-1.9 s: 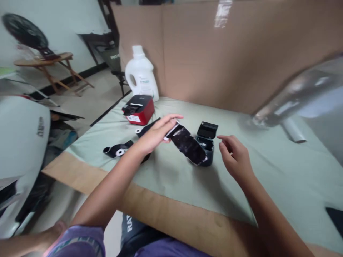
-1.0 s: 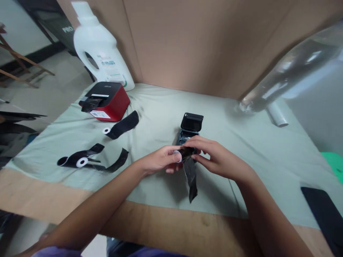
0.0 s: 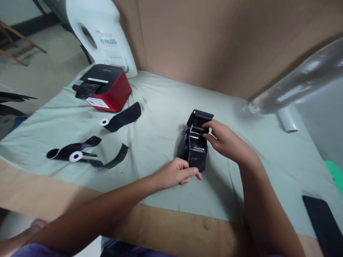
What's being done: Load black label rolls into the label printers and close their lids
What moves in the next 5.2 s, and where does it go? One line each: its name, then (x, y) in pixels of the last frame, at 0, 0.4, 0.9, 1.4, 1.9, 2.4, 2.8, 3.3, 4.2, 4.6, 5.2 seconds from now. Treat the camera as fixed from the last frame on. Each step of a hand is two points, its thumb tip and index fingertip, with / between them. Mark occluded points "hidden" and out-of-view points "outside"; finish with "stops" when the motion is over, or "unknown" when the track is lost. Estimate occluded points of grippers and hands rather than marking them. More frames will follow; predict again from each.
small black label printer: (193, 141) (193, 141) (192, 143) (190, 146) (191, 147) (212, 137) (275, 136) (269, 133) (276, 138) stops
red and black label printer: (105, 88) (105, 88) (105, 88) (105, 88) (105, 88) (105, 88) (105, 88) (105, 88) (103, 87) (104, 53) (194, 138)
glossy black label roll: (197, 134) (196, 138) (196, 145) (193, 159) (193, 161) hidden hidden hidden hidden (314, 139) (314, 139)
left hand: (201, 170)/(200, 182) (199, 166)/(198, 179) (198, 169)/(197, 181) (191, 175)/(192, 186) (192, 176)/(194, 187) unknown
right hand: (205, 134)/(201, 131) (202, 137)/(201, 133) (206, 124)/(207, 122) (200, 141)/(195, 136) (196, 141)/(196, 129) (207, 145)/(211, 123) (270, 132)/(280, 123) (264, 133)/(278, 122) (99, 103)/(118, 91) (100, 87)/(116, 38) (187, 163)/(212, 136)

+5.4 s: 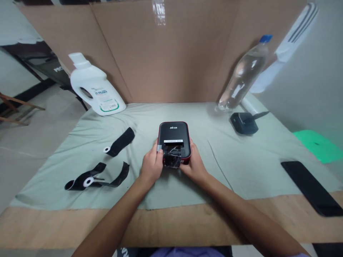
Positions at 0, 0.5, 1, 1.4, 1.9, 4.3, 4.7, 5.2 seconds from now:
matte black label roll: (110, 151) (110, 151) (110, 151) (110, 151) (110, 151) (110, 149) (118, 125) (173, 146)
left hand: (160, 148)/(160, 137) (161, 148)/(161, 138) (161, 148)/(162, 136) (159, 148)/(159, 135) (166, 162)/(176, 156) unknown
right hand: (174, 161)/(185, 136) (175, 163)/(188, 136) (179, 162)/(184, 143) (179, 162)/(183, 142) (188, 131)/(184, 115) (114, 153)/(113, 152) (116, 133)/(121, 124) (176, 144)/(173, 147)

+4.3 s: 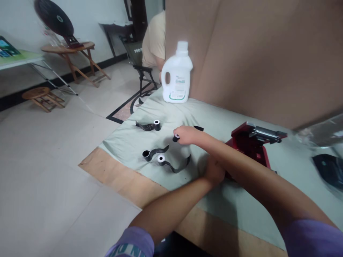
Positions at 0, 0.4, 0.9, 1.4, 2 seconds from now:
matte black label roll: (177, 137) (233, 126) (275, 170) (263, 159) (266, 164)
right hand: (180, 142)/(178, 140) (226, 133)/(228, 125) (266, 166)/(258, 167) (255, 155)/(243, 153) (286, 154)/(277, 162)

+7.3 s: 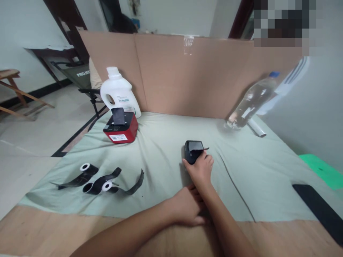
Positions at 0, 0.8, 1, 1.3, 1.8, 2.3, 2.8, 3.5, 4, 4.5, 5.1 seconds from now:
glossy black label roll: (199, 150) (200, 157) (200, 157) (200, 157) (200, 157) (200, 157) (200, 157) (197, 148) (198, 150) (193, 138) (130, 164)
left hand: (211, 224)/(217, 198) (182, 159)/(186, 149) (179, 160)/(185, 150) (179, 158)/(185, 151) (181, 159)/(187, 148) (183, 160)/(183, 142) (182, 159)/(184, 140) (193, 148)/(195, 147) (193, 152)/(196, 150) (188, 143)/(187, 138) (129, 165)/(127, 163)
right hand: (186, 158)/(203, 148) (196, 168)/(201, 155) (196, 168)/(201, 155) (196, 168)/(202, 153) (196, 167)/(202, 153) (191, 166)/(203, 150) (189, 163)/(199, 153) stops

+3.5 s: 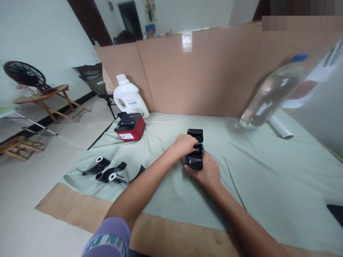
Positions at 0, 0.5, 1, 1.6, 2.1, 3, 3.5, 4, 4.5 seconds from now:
glossy black label roll: (196, 148) (196, 150) (187, 139) (132, 160) (133, 160) (131, 168) (126, 175) stops
glossy black label roll: (114, 177) (114, 177) (114, 177) hidden hidden hidden (116, 171) (105, 184) (178, 157)
left hand: (194, 149)/(196, 148) (193, 153)/(197, 151) (184, 143)/(185, 138) (132, 161)/(131, 159) (134, 160)/(127, 163) (131, 168)/(123, 174) (112, 186)/(114, 176) (110, 184)/(105, 178) (179, 160)/(178, 149)
right hand: (189, 164)/(199, 155) (188, 164)/(199, 156) (187, 164)/(198, 155) (186, 163)/(198, 155) (186, 163)/(198, 154) (186, 163)/(198, 154) (186, 163)/(198, 155) (186, 163)/(198, 155) (186, 155)/(182, 147)

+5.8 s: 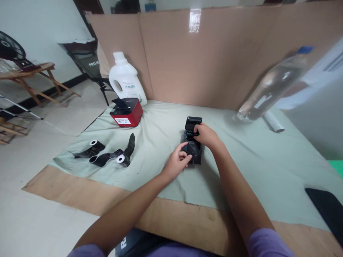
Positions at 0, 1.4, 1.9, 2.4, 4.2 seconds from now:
small black label printer: (192, 139) (192, 145) (190, 144) (187, 142) (259, 134)
glossy black label roll: (193, 138) (194, 156) (193, 156) (193, 154) hidden
left hand: (192, 155)/(188, 143) (190, 162)/(193, 162) (189, 162)/(193, 163) (190, 162)/(195, 163) (158, 140)/(164, 135)
right hand: (197, 137)/(195, 132) (197, 138)/(196, 136) (195, 139)/(192, 130) (193, 138)/(189, 130) (214, 125)/(220, 110)

